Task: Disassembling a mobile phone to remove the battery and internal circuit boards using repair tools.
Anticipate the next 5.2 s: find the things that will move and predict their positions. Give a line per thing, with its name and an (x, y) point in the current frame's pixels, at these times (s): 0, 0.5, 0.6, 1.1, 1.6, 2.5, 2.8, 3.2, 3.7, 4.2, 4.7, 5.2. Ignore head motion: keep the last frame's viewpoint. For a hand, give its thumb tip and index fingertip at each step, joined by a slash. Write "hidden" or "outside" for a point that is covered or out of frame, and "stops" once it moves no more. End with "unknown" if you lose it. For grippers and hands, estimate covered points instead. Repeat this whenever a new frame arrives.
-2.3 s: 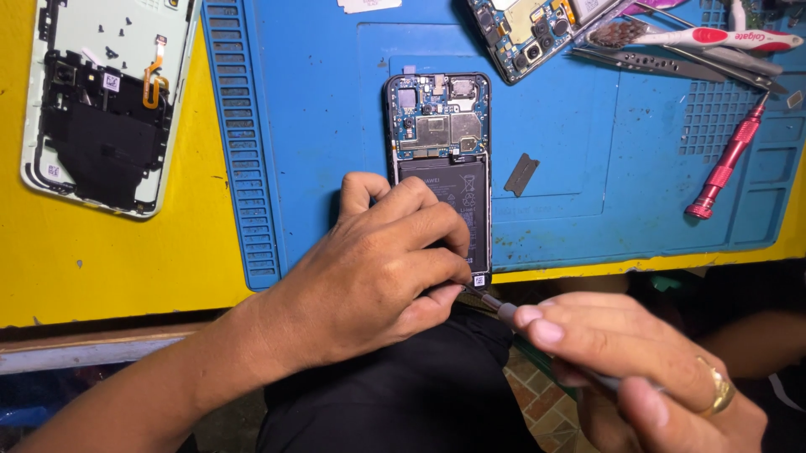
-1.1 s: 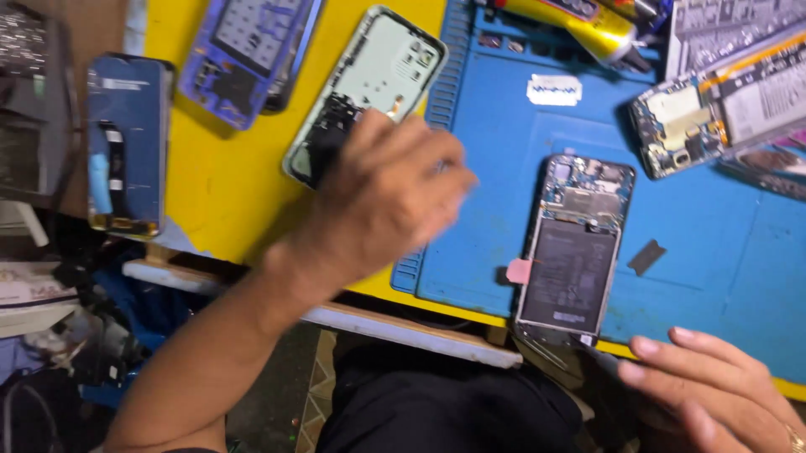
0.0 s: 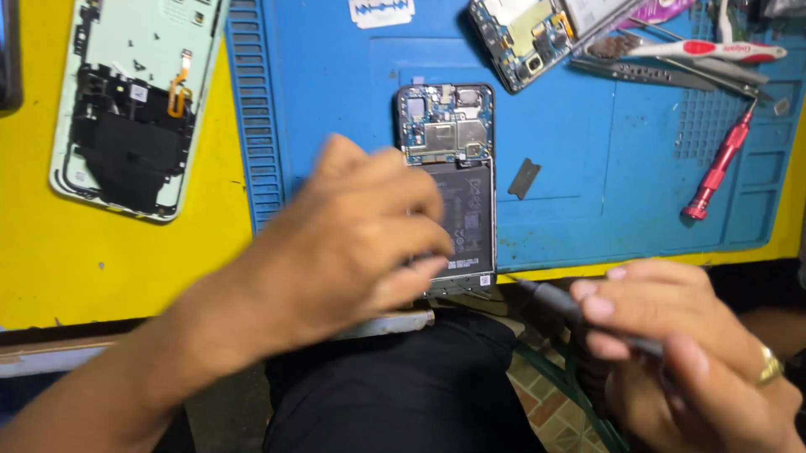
silver precision screwdriver: (582, 315) (571, 342) (565, 344) (550, 349) (548, 332) (553, 336) (605, 275) (558, 344) (546, 348) (533, 346) (531, 341) (527, 328)
left hand: (441, 270)/(434, 248) (477, 294)/(474, 286) (472, 296)/(470, 290) (464, 298)/(464, 291) (287, 126)/(284, 120) (158, 37)/(117, 28) (329, 152)/(305, 158) (462, 294)/(455, 282) (464, 293)/(464, 285) (447, 303)/(461, 289) (314, 152)/(316, 139) (128, 68)/(129, 62)
right hand: (629, 347)/(674, 334) (618, 389)/(623, 378) (616, 398)/(574, 344) (540, 376)/(568, 400) (566, 354)/(550, 331) (540, 366)/(566, 364) (592, 287)/(644, 287) (554, 371)/(636, 391) (580, 388)/(550, 351) (546, 412)/(538, 368) (521, 376)/(553, 370) (526, 354)/(545, 339)

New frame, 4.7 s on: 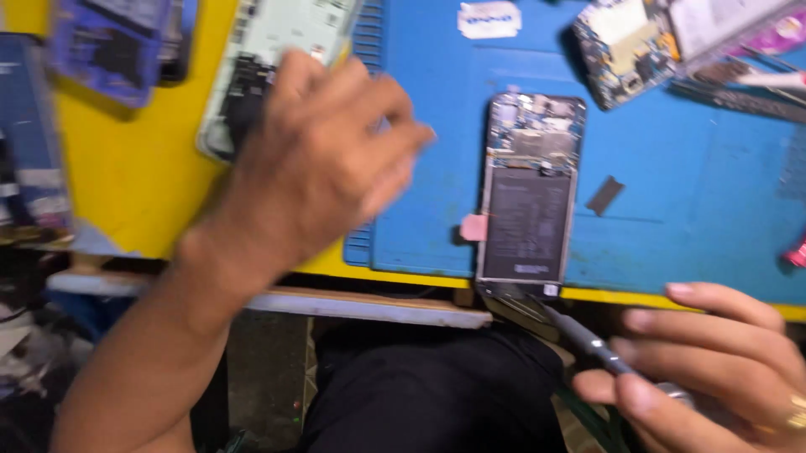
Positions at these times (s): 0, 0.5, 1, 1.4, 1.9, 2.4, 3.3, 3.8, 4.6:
silver precision screwdriver: (604, 356) (598, 345) (596, 348) (618, 355) (604, 339) (582, 337) (580, 335) (578, 329) (571, 351)
left hand: (416, 147)/(422, 135) (275, 60)/(277, 55) (297, 38)/(270, 47) (500, 286)/(487, 270) (518, 290)/(509, 282) (500, 299)/(503, 287) (306, 33)/(297, 29) (475, 241)/(458, 228) (494, 308)/(497, 296)
right hand: (587, 390)/(629, 386) (592, 372)/(621, 356) (579, 377)/(606, 367) (617, 386)/(676, 387) (611, 365)/(645, 365) (610, 411)/(601, 376) (569, 368)/(584, 337) (564, 360)/(578, 353) (580, 407)/(592, 395)

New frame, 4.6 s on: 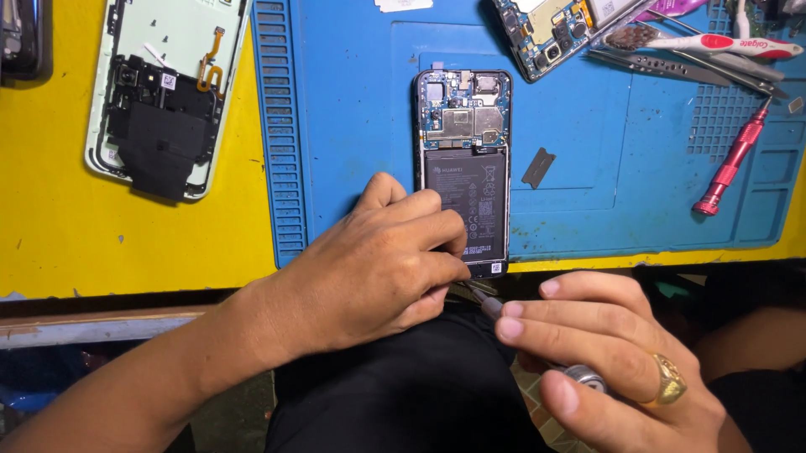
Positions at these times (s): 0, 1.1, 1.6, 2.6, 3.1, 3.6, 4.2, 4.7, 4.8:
silver precision screwdriver: (523, 333) (507, 325) (522, 327) (489, 325) (498, 320) (485, 333) (519, 333) (507, 337) (500, 343)
left hand: (447, 295)/(448, 283) (166, 24)/(160, 22) (430, 280)/(427, 260) (431, 292)/(437, 275) (190, 49)/(175, 38) (168, 27)/(149, 25) (436, 292)/(428, 281) (437, 293)/(429, 288) (433, 301)/(432, 288)
right hand: (537, 386)/(547, 376) (511, 358)/(510, 341) (539, 355)/(564, 347) (487, 371)/(492, 372) (501, 357)/(487, 325) (485, 362)/(489, 372) (527, 355)/(562, 359) (538, 377)/(539, 370) (543, 394)/(525, 380)

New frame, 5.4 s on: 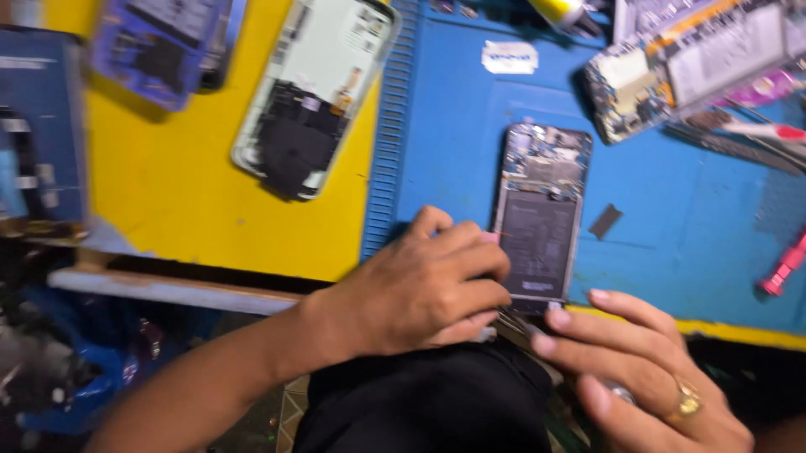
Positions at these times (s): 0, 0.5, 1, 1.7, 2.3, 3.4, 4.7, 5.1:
silver precision screwdriver: (557, 355) (560, 342) (576, 332) (558, 71) hidden (511, 64) stops
black plastic motherboard cover: (297, 136) (297, 136) (297, 136) (304, 133) (275, 97) (301, 125) (278, 149) (277, 153)
left hand: (492, 320)/(498, 303) (495, 302)/(488, 299) (407, 206)/(404, 179) (318, 185)/(303, 83) (290, 167)/(278, 55) (336, 219)/(297, 85) (308, 185)/(276, 128) (310, 185)/(271, 126)
right hand: (572, 400)/(564, 390) (575, 355)/(559, 327) (586, 341)/(573, 317) (563, 97)/(557, 38) (426, 95)/(415, 44) (336, 114)/(332, 99) (279, 134)/(282, 132) (277, 132)/(288, 138)

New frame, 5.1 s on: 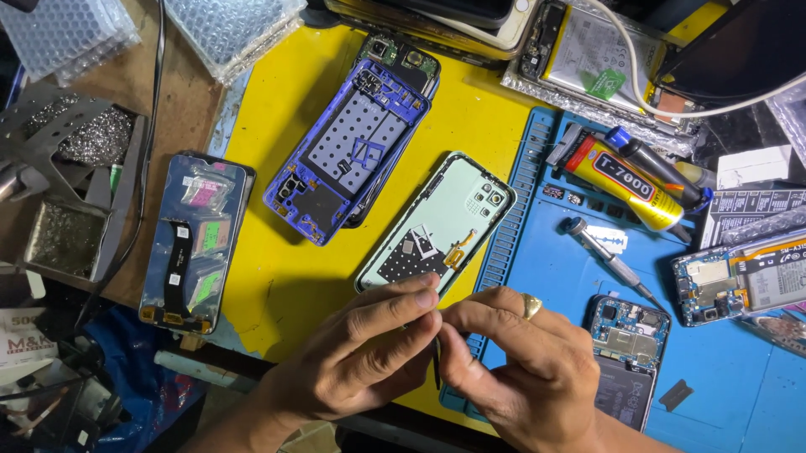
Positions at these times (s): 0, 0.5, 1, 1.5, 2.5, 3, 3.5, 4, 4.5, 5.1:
black plastic motherboard cover: (436, 346) (436, 346) (436, 345) (435, 346) (436, 329) (427, 299) (416, 270) (423, 267) stops
small phone camera module: hidden hidden hidden hidden (437, 299) (475, 290) (667, 336) (633, 328) (660, 316) (636, 299)
left hand: (431, 344)/(433, 321) (432, 343)/(431, 320) (433, 343)/(433, 318) (433, 344)/(433, 318) (434, 338)/(427, 299) (425, 340)/(424, 271) (420, 300)/(408, 241) (617, 333)/(617, 321) (653, 309)/(661, 297) (633, 295)/(606, 308)
right hand: (436, 325)/(441, 328) (437, 325)/(439, 325) (437, 324)/(439, 324) (437, 324)/(439, 324) (444, 317)/(442, 318) (491, 306)/(494, 317) (675, 347)/(679, 354) (655, 346)/(655, 342) (671, 339)/(668, 343) (681, 319)/(670, 305)

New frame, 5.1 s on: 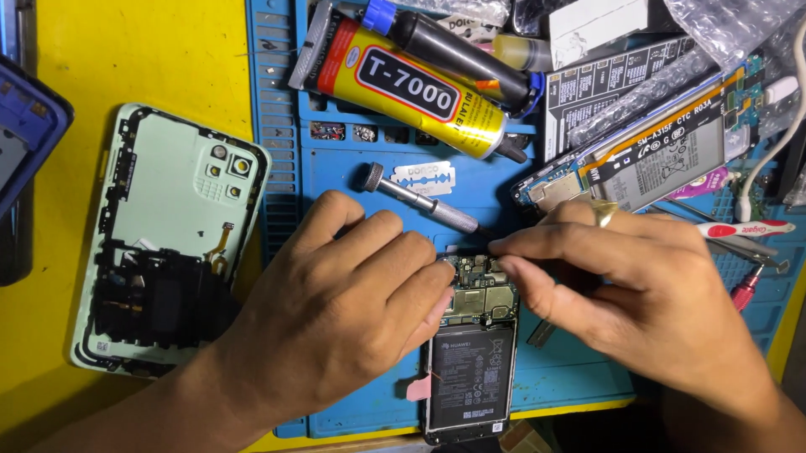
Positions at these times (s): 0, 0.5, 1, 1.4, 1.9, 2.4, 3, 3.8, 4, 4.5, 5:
small phone camera module: (452, 267) (452, 276) (449, 278) (448, 279) (447, 280) (448, 277) (449, 275) (448, 276) (448, 275) (450, 280) (442, 283)
left hand: (450, 260)/(415, 293) (445, 282)/(416, 304) (432, 288)/(410, 306) (407, 294)/(395, 312) (409, 274)/(384, 313) (401, 264)/(373, 320) (400, 259)/(374, 318) (402, 261)/(377, 315) (403, 264)/(380, 311) (419, 287)/(402, 306) outside
right hand: (510, 279)/(501, 257) (503, 306)/(489, 271) (499, 312)/(480, 280) (492, 294)/(476, 267) (481, 279)/(468, 264) (466, 284)/(460, 261) (461, 273)/(463, 259) (468, 278)/(470, 267) (466, 280)/(468, 270) (486, 298)/(491, 287) (545, 407)/(541, 373)

